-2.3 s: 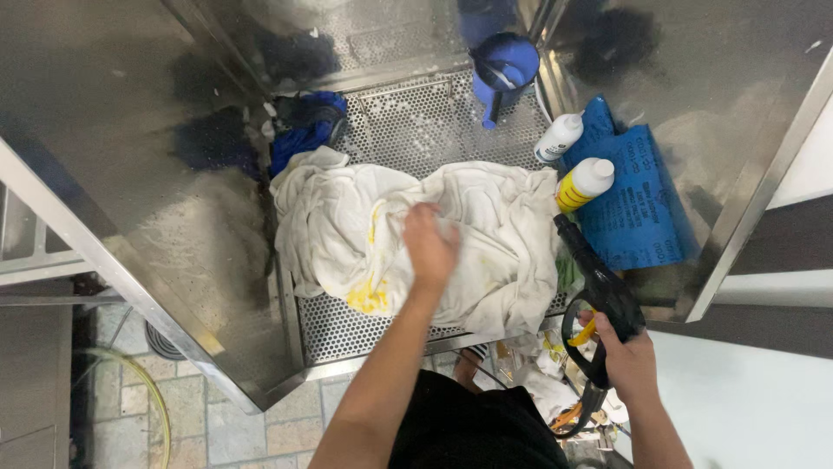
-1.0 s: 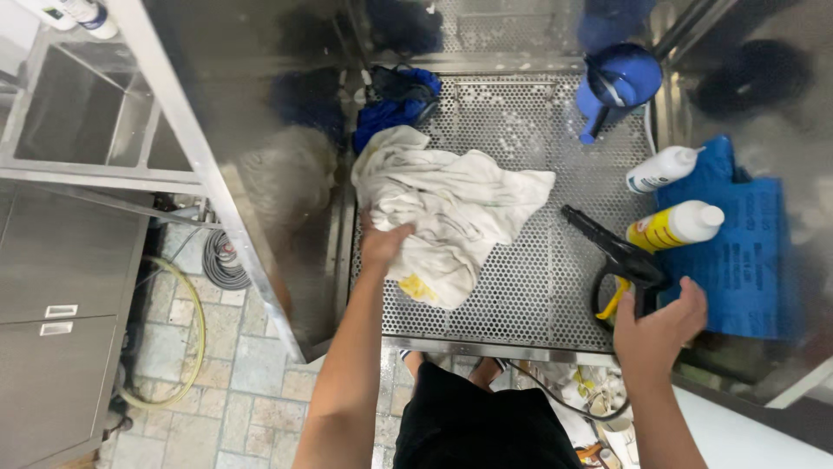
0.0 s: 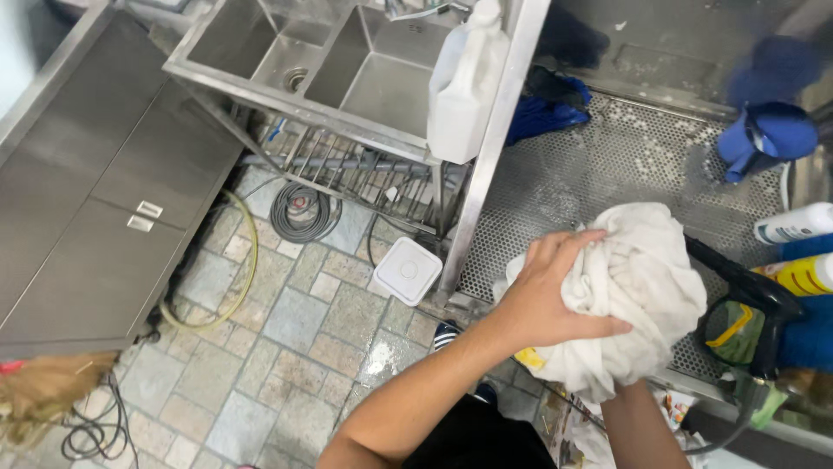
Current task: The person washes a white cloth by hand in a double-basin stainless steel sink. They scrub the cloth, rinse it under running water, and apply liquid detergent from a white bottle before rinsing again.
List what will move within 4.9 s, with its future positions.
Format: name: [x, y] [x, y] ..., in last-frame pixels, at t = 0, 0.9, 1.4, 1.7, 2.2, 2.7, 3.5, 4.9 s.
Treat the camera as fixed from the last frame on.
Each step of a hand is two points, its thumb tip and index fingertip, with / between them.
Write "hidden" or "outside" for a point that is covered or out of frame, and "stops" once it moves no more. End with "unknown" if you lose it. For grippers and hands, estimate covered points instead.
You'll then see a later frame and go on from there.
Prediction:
white cloth with yellow print: [618, 297] [342, 218] [273, 105] [284, 49] [363, 44] [395, 45] [407, 92] [407, 99]
left hand: [621, 337]/[598, 234] [305, 234]/[311, 209] [243, 102]/[247, 85] [259, 43]/[275, 42] [353, 48]/[358, 53] [390, 28]/[389, 31] [363, 81]/[367, 80] [348, 84]/[351, 76]
right hand: [646, 278]/[611, 246] [355, 202]/[353, 196] [323, 107]/[318, 100] [299, 76]/[319, 62] [374, 38]/[379, 23] [428, 41]/[439, 40] [407, 128]/[415, 124] [407, 130]/[403, 101]

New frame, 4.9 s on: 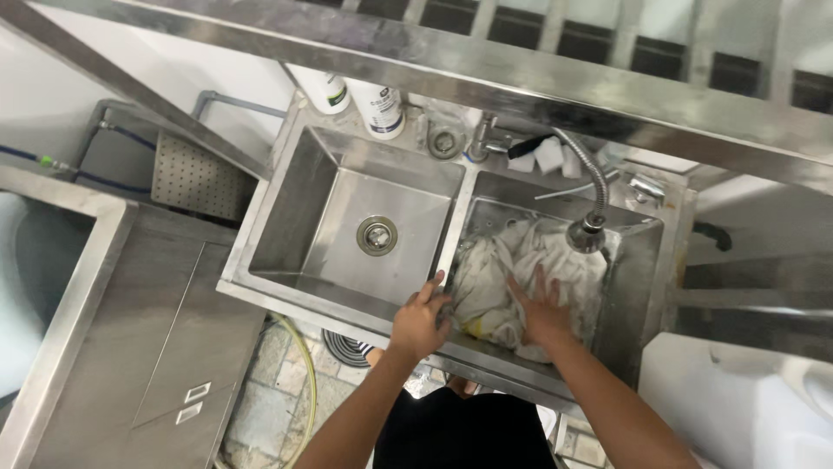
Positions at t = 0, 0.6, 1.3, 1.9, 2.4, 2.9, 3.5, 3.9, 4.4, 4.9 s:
white cloth with yellow print: [521, 280] [520, 276] [523, 271] [519, 284] [524, 293] [536, 284] [559, 274] [512, 288] [510, 286] [502, 280]
left hand: [450, 326]/[450, 302] [452, 331]/[448, 308] [477, 290]/[483, 274] [459, 300]/[466, 287] [491, 320]/[483, 274] [524, 278]/[520, 255] [542, 234]/[541, 208] [491, 286]/[494, 263] [443, 287]/[444, 256] [439, 292]/[427, 262]
right hand: [529, 344]/[513, 281] [506, 285]/[501, 257] [522, 320]/[535, 313] [503, 316]/[530, 278] [523, 296]/[541, 274] [539, 309]/[572, 269] [580, 323]/[593, 302] [547, 336]/[553, 312] [486, 317]/[481, 255] [485, 262]/[496, 239]

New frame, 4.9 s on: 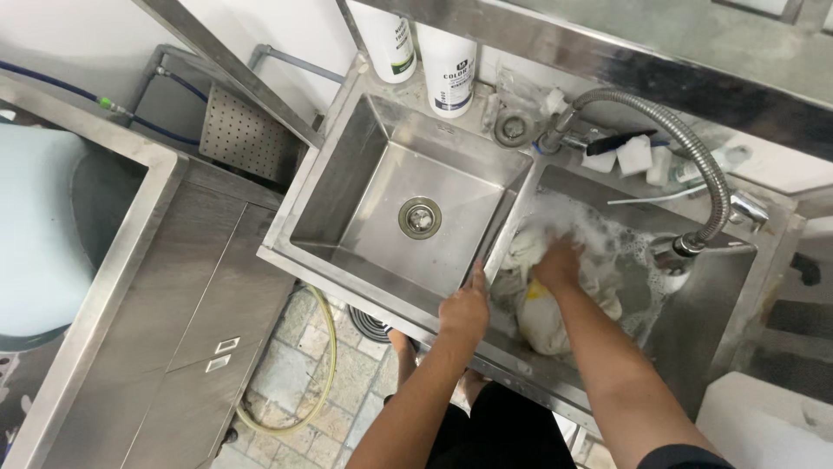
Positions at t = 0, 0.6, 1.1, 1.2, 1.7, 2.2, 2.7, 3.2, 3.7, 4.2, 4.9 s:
white cloth with yellow print: [549, 289] [556, 305] [543, 313] [548, 316] [578, 322] [467, 225] [380, 232] [415, 250] [413, 241] stops
flexible chrome faucet spout: [679, 133] [679, 133] [679, 133] [679, 133] [679, 133] [679, 133] [679, 133] [647, 190] [488, 147] stops
left hand: [485, 297]/[475, 263] [485, 300]/[474, 263] [486, 295]/[480, 264] [486, 295]/[481, 263] [502, 352]/[497, 269] [409, 210]/[429, 180] [347, 202]/[362, 203] [378, 263]/[378, 225] [373, 215]/[380, 208] [392, 236]/[396, 231] [411, 213]/[422, 212]
right hand: [533, 268]/[547, 244] [575, 321]/[592, 311] [543, 288]/[567, 269] [547, 283]/[571, 266] [607, 343]/[609, 316] [488, 256]/[503, 198] [401, 259]/[422, 244] [599, 246]/[672, 225] [474, 225]/[474, 188] [560, 178]/[602, 129] [542, 214]/[573, 155]

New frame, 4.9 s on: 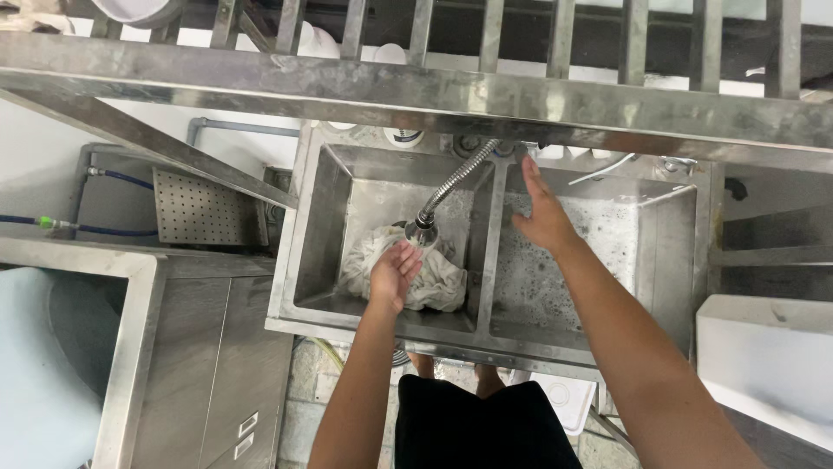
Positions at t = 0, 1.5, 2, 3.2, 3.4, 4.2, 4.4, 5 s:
round sink drain stopper: hidden hidden [546, 261] [443, 173] [440, 140] [447, 149] stops
left hand: [395, 247]/[404, 242] [393, 252]/[402, 247] [402, 244]/[408, 244] [380, 258]/[386, 258] [362, 260]/[365, 258] [324, 280]/[328, 276] [311, 288]/[317, 284] [274, 315]/[283, 310]
right hand: [516, 214]/[527, 157] [551, 263]/[556, 255] [544, 269]/[552, 259] [445, 183]/[442, 169] [445, 149]/[446, 143] [409, 224]/[407, 212] [394, 226]/[388, 220] [399, 204]/[393, 206]

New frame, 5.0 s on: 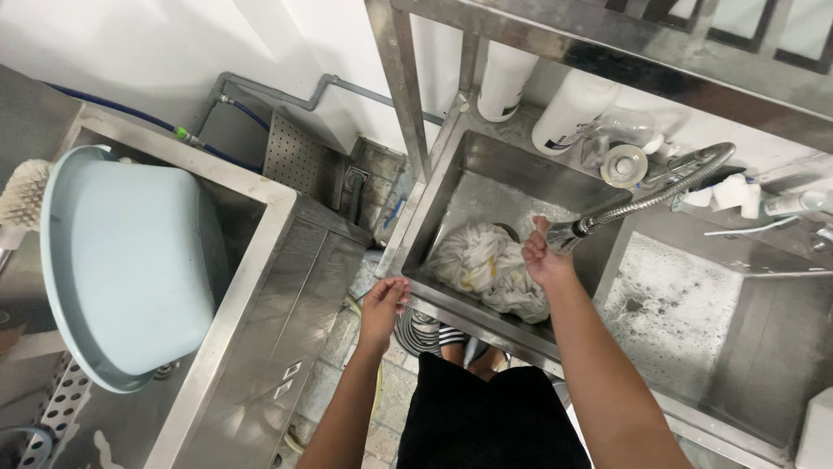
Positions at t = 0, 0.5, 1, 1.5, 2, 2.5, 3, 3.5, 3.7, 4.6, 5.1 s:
white cloth with yellow print: [487, 268] [487, 268] [493, 285] [509, 275] [523, 247] [511, 270] [511, 270] [510, 266] [521, 266] [502, 258] [507, 259]
flexible chrome faucet spout: [644, 199] [631, 214] [655, 224] [654, 212] [684, 205] stops
left hand: [399, 284]/[406, 282] [444, 285]/[446, 279] [475, 289]/[466, 260] [515, 224]/[518, 230] [546, 200]/[554, 200] [490, 263]/[492, 246] [495, 260]/[448, 260] [514, 268]/[497, 261] [519, 276]/[513, 262] [493, 314]/[494, 279] [457, 290]/[450, 284]
right hand: [542, 219]/[534, 220] [550, 270]/[567, 232] [551, 267]/[578, 243] [553, 264]/[598, 225] [529, 242]/[554, 225] [544, 318]/[555, 302] [560, 377]/[563, 359] [553, 332]/[554, 323] [565, 287]/[527, 287] [507, 314]/[527, 290] [504, 320]/[538, 284]

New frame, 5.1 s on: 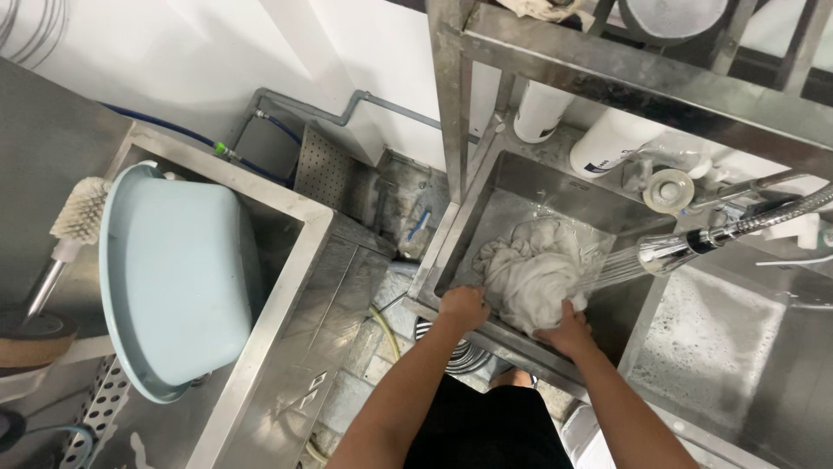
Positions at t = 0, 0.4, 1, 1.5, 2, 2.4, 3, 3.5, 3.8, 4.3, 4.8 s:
white cloth with yellow print: [534, 271] [533, 264] [531, 270] [523, 281] [528, 267] [517, 271] [564, 290] [547, 304] [554, 296] [547, 286] [557, 296]
left hand: [486, 305]/[478, 298] [487, 301]/[478, 297] [492, 307]/[482, 302] [506, 314]/[503, 245] [512, 256]/[518, 245] [497, 255]/[502, 247] [598, 339]/[583, 276] [579, 299]/[565, 276] [545, 267]/[533, 262] [513, 262]/[537, 264] [552, 281]/[550, 279]
right hand: [534, 334]/[568, 297] [534, 325]/[546, 268] [542, 319]/[546, 302] [539, 323]/[548, 310] [566, 313]/[574, 298] [584, 290]/[574, 286] [574, 283]/[546, 269] [559, 278]/[546, 271] [576, 280]/[567, 284] [531, 346]/[541, 320] [621, 321]/[561, 313]

